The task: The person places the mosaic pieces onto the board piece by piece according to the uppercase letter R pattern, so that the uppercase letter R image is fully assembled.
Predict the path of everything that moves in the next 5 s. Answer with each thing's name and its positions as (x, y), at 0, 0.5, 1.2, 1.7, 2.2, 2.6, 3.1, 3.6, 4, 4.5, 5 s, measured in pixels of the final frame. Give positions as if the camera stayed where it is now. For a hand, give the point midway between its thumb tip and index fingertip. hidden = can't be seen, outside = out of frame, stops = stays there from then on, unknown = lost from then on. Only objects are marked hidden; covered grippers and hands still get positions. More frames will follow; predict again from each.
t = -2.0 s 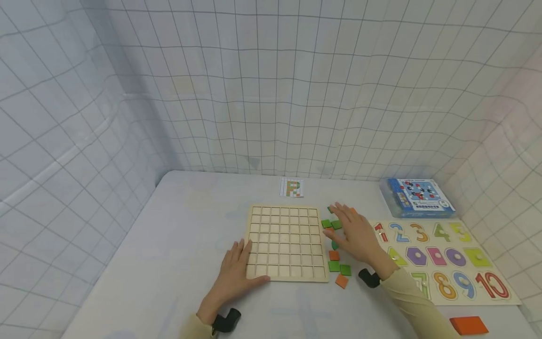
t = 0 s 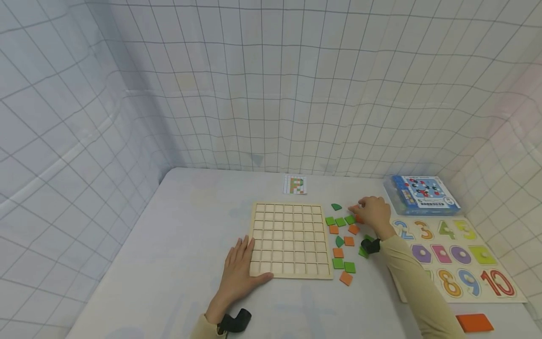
orange square tile: (356, 208) (356, 208) (355, 207) (354, 205) (346, 203) (323, 198) (297, 202) (283, 209) (280, 213) stops
right hand: (347, 206) (347, 209) (347, 208) (345, 208) (336, 204) (314, 199) (287, 203) (273, 210) (269, 215) stops

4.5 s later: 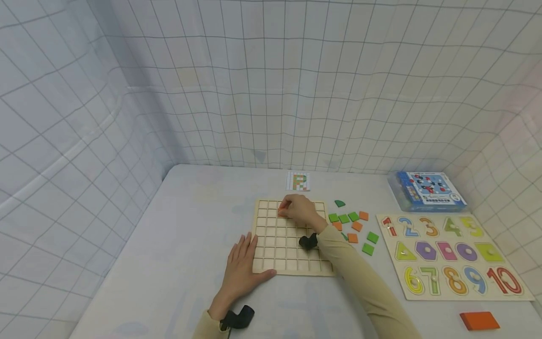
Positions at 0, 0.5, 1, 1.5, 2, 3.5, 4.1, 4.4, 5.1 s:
right hand: (271, 212) (271, 213) (272, 213) (273, 213) (285, 203) (322, 211) (324, 218) stops

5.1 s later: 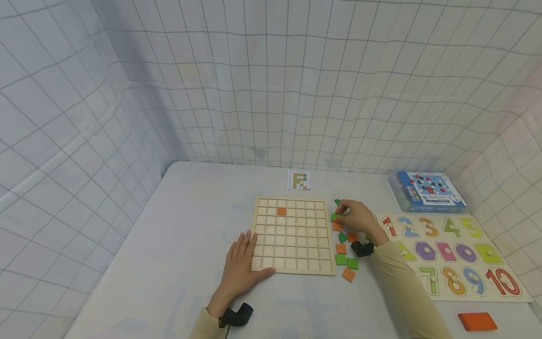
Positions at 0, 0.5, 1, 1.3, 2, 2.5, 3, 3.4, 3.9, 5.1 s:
green square tile: (335, 217) (333, 214) (308, 209) (292, 212) (281, 219) stops
right hand: (327, 218) (323, 214) (300, 211) (285, 213) (273, 218) (273, 218) (273, 220) (273, 220) (294, 204) (325, 220)

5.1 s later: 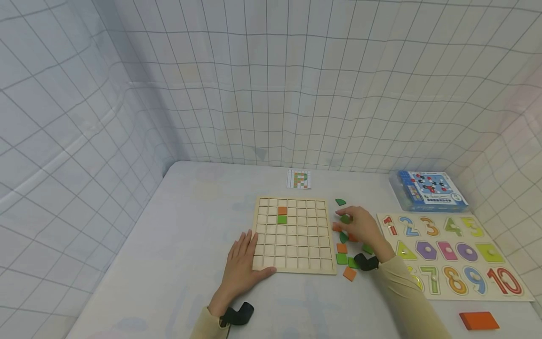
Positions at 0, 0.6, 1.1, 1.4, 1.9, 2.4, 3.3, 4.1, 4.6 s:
orange square tile: (337, 227) (337, 227) (338, 226) (339, 226) (338, 223) (320, 218) (284, 226) stops
right hand: (326, 219) (325, 224) (326, 227) (327, 228) (325, 225) (310, 220) (274, 225) stops

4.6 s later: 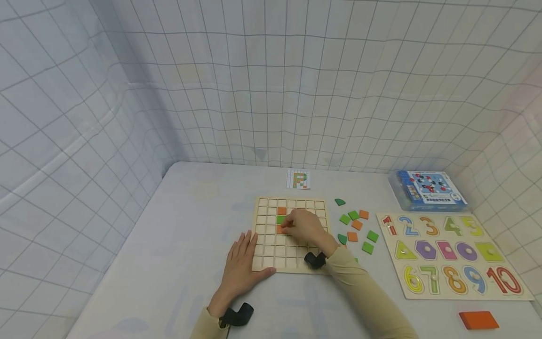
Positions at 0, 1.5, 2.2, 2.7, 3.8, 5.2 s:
green square tile: hidden hidden (345, 219) (345, 219) (345, 218) (311, 225)
right hand: (273, 230) (330, 206) (333, 216) (333, 219) (335, 218) (303, 227)

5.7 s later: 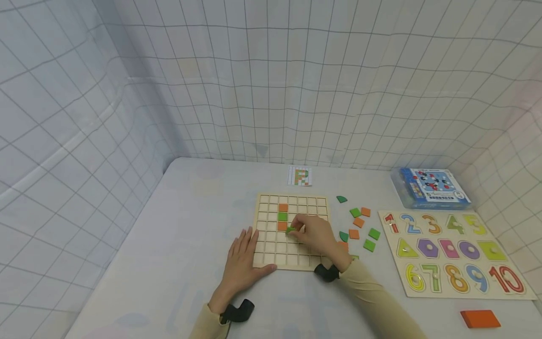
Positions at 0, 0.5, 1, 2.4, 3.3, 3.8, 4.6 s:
right hand: (282, 232) (273, 234) (273, 234) (278, 234) (323, 209) (345, 208) (352, 217)

